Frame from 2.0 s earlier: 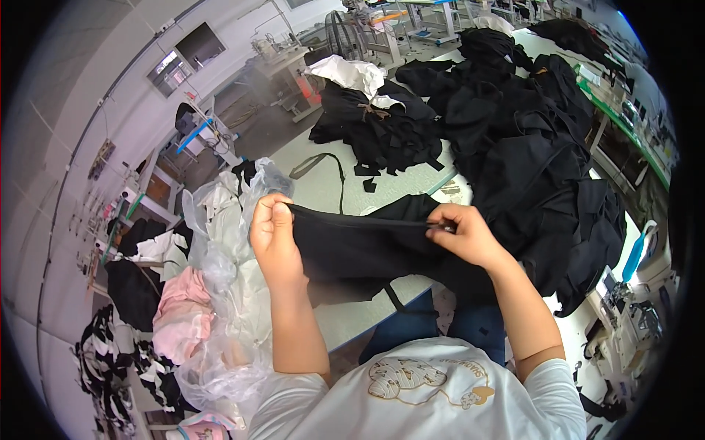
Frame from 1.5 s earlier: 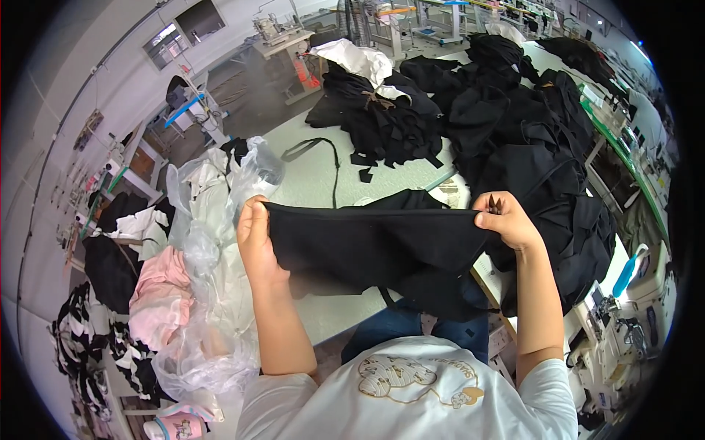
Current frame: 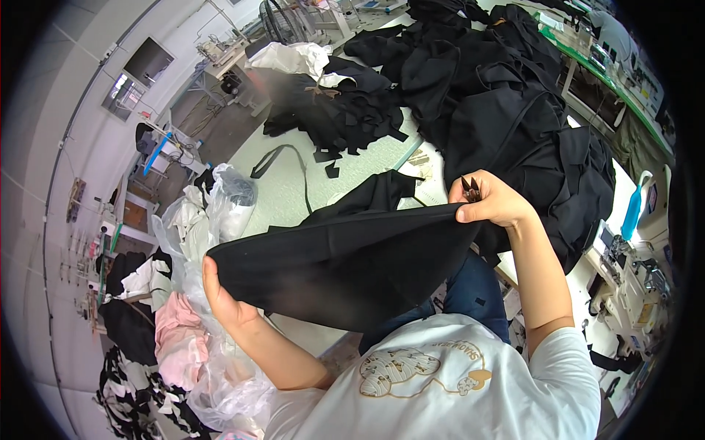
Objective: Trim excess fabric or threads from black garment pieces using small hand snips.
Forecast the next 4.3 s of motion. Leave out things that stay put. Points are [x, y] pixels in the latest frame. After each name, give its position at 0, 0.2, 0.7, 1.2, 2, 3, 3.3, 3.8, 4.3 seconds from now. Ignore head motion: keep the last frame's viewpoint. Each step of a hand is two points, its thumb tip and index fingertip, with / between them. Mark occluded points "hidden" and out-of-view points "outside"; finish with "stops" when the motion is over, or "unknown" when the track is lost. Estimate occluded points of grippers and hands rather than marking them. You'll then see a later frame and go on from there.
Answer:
small metal thread snips: [471, 191] [469, 192] [456, 192] hidden hidden hidden [345, 220] hidden hidden
black garment piece: [347, 264] [346, 266] [340, 261] [292, 213] [342, 210] [505, 208] [505, 208] hidden hidden
black garment piece: [369, 196] [369, 196] [369, 196] [369, 196] [369, 196] [369, 196] [312, 247] [501, 186] [512, 214]
left hand: [208, 258]/[217, 251] [197, 269]/[208, 260] [209, 265]/[209, 264] [189, 236]/[181, 233] [267, 250]/[259, 240] [329, 282]/[324, 265] [270, 224]/[270, 211] [327, 278]/[309, 260] [293, 260]/[290, 259]
right hand: [456, 223]/[458, 211] [455, 222]/[454, 210] [446, 221]/[442, 213] [399, 162]/[401, 160] [462, 159]/[462, 153] [444, 231]/[431, 221] [341, 223]/[330, 201] [513, 118]/[489, 76] [450, 213]/[419, 215]

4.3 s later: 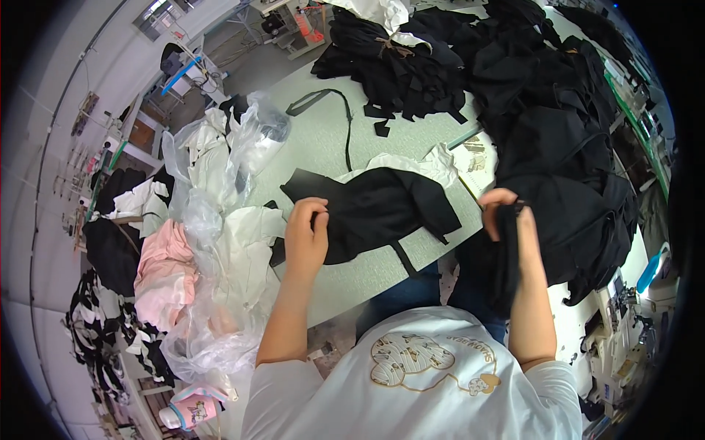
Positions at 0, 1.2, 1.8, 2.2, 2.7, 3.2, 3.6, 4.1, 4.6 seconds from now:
small metal thread snips: hidden hidden [616, 198] [513, 151] [486, 177] [470, 192] [501, 193] [530, 210] [454, 145]
black garment piece: [556, 231] [550, 216] [550, 216] [550, 216] [550, 216] [555, 222] [487, 228] [408, 256] [333, 200]
black garment piece: [369, 211] [383, 243] [508, 289] [353, 235] [350, 192] [372, 188] [340, 186] [340, 186] hidden
left hand: [323, 212]/[321, 210] [292, 154]/[302, 125] [381, 274]/[396, 239] [253, 221]/[245, 179] [326, 213]/[320, 193] [364, 169]/[358, 154] [445, 245]/[431, 192] [303, 288]/[300, 273] [232, 192]/[226, 178]
right hand: [515, 211]/[479, 202] [422, 244]/[423, 237] [577, 186]/[574, 167] [507, 150]/[498, 123] [443, 182]/[443, 163] [460, 196]/[465, 192] [475, 204]/[470, 187] [534, 205]/[526, 178] [452, 154]/[447, 136]

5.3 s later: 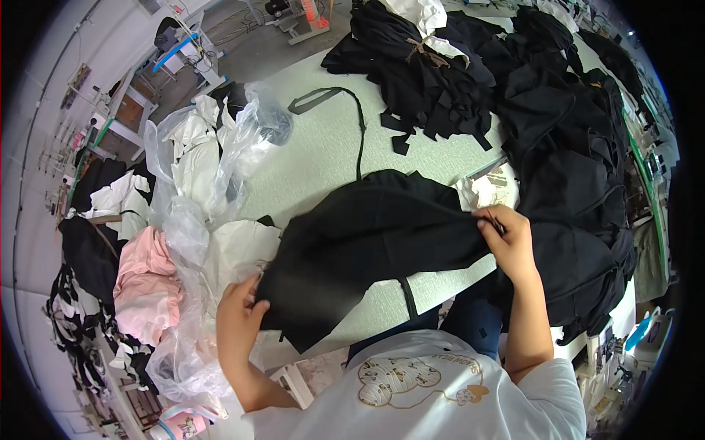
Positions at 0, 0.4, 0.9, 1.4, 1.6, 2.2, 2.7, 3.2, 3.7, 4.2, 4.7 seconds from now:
small metal thread snips: [496, 225] [479, 260] [459, 314] [485, 266] [513, 305] [602, 272] [543, 339] [487, 251] [516, 282] hidden hidden
black garment piece: hidden hidden hidden hidden hidden [548, 278] [411, 352] [375, 234] [380, 247] [385, 243] [376, 231]
black garment piece: [358, 247] [374, 237] [390, 233] [404, 226] [398, 228] [398, 228] [398, 228] hidden hidden hidden hidden
left hand: [265, 300]/[256, 272] [408, 292]/[407, 276] [375, 228]/[365, 206] [361, 220]/[353, 216] [378, 247]/[380, 237] [519, 265]/[515, 258] [238, 324]/[228, 331] [352, 235]/[344, 210] [497, 266]/[502, 259] [492, 257]/[508, 245] [489, 268]/[507, 246]
right hand: [482, 222]/[478, 213] [471, 261]/[468, 249] [460, 299]/[455, 280] [488, 263]/[492, 249] [513, 302]/[519, 284] [598, 272]/[611, 262] [531, 339]/[546, 328] [480, 252]/[485, 237] [519, 287]/[520, 272] [521, 291]/[503, 276] [499, 261]/[490, 269]

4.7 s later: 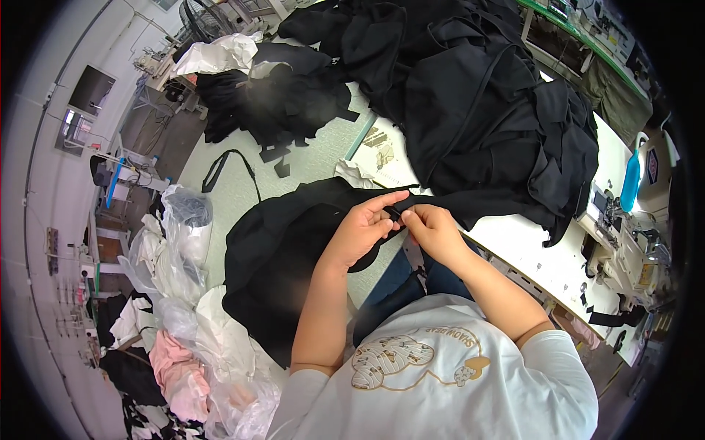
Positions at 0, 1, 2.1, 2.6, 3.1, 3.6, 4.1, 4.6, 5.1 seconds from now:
small metal thread snips: hidden [370, 252] hidden [436, 187] [331, 266] [322, 167] [345, 188] [375, 283] [405, 219]
black garment piece: [286, 253] [274, 224] [274, 224] [274, 224] [274, 224] [274, 224] [274, 224] [274, 224] hidden
black garment piece: [496, 205] [397, 263] [353, 280] [312, 306] [237, 361] [254, 285] [286, 255] [270, 300] [300, 254]
left hand: [395, 226]/[405, 195] [272, 310]/[252, 299] [240, 274]/[250, 263] [177, 333]/[185, 323] [164, 379]/[166, 369] [171, 302]/[170, 301] [256, 282]/[239, 278] [235, 305]/[230, 289] [267, 244]/[261, 238]
right hand: [404, 214]/[406, 225] [372, 265]/[358, 251] [390, 233]/[390, 220] [430, 218]/[432, 208] [315, 281]/[317, 272] [312, 173]/[307, 162] [343, 197]/[339, 185] [386, 276]/[360, 266] [417, 220]/[409, 210]

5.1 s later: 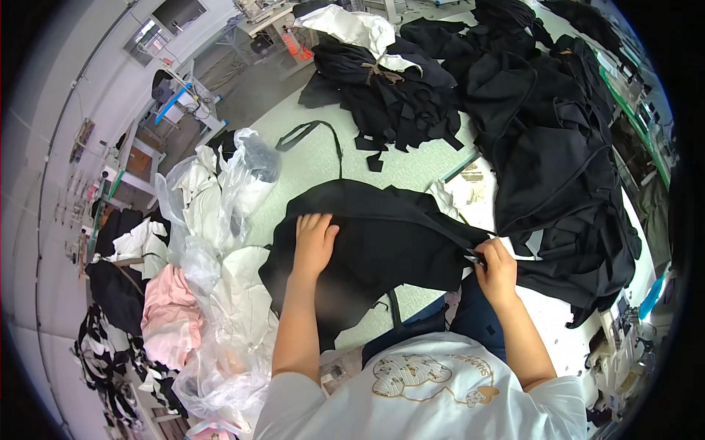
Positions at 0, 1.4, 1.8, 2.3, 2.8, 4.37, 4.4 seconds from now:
small metal thread snips: [475, 257] [471, 300] [477, 291] [536, 272] [567, 220] [459, 245] [459, 245]
black garment piece: [363, 247] [373, 241] [378, 243] [396, 243] [369, 224] stops
black garment piece: [562, 275] [562, 275] [562, 275] [590, 281] [377, 295] [386, 298] [382, 300]
left hand: [334, 224]/[329, 216] [468, 276]/[484, 278] [470, 276]/[485, 275] [431, 263]/[443, 257] [241, 264]/[244, 265] [348, 274]/[339, 270] [332, 278]/[324, 273]
right hand: [483, 262]/[484, 251] [478, 293]/[460, 303] [479, 302]/[473, 304] [537, 276]/[544, 265] [559, 228]/[557, 226] [445, 258]/[450, 262] [445, 258]/[451, 261]

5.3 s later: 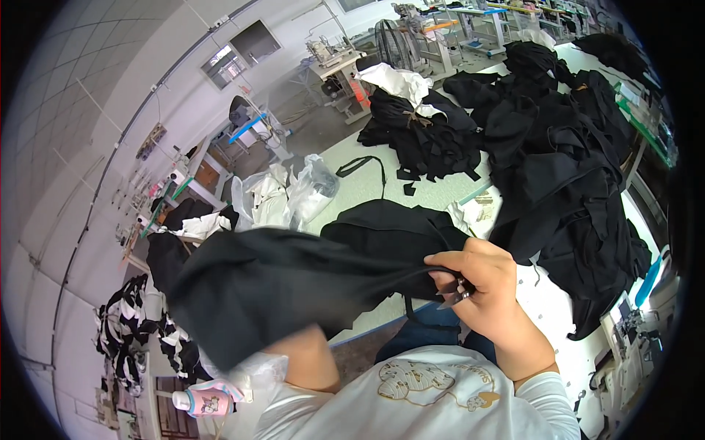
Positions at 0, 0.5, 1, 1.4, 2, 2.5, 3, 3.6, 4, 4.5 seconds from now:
small metal thread snips: [455, 295] [443, 322] [486, 257] [483, 252] [488, 258] [496, 251] [471, 258] [496, 258] [491, 269] hidden
black garment piece: [292, 286] [296, 321] [368, 253] [389, 246] [375, 243] [381, 239] [383, 234] [388, 245] stops
left hand: [233, 306]/[220, 271] [243, 279]/[232, 258] [303, 231]/[291, 219] [368, 243]/[361, 233] [457, 245]/[458, 234] [467, 252]/[472, 252] [464, 248]/[479, 239] [457, 277]/[461, 271] [443, 274]/[449, 269] [449, 308]/[458, 307]
right hand: [441, 273]/[439, 258] [445, 324]/[441, 312] [479, 263]/[478, 253] [478, 256]/[481, 253] [479, 264]/[482, 253] [484, 249]/[490, 246] [474, 254]/[464, 267] [491, 264]/[486, 250] [494, 276]/[496, 263] [475, 294]/[468, 294]

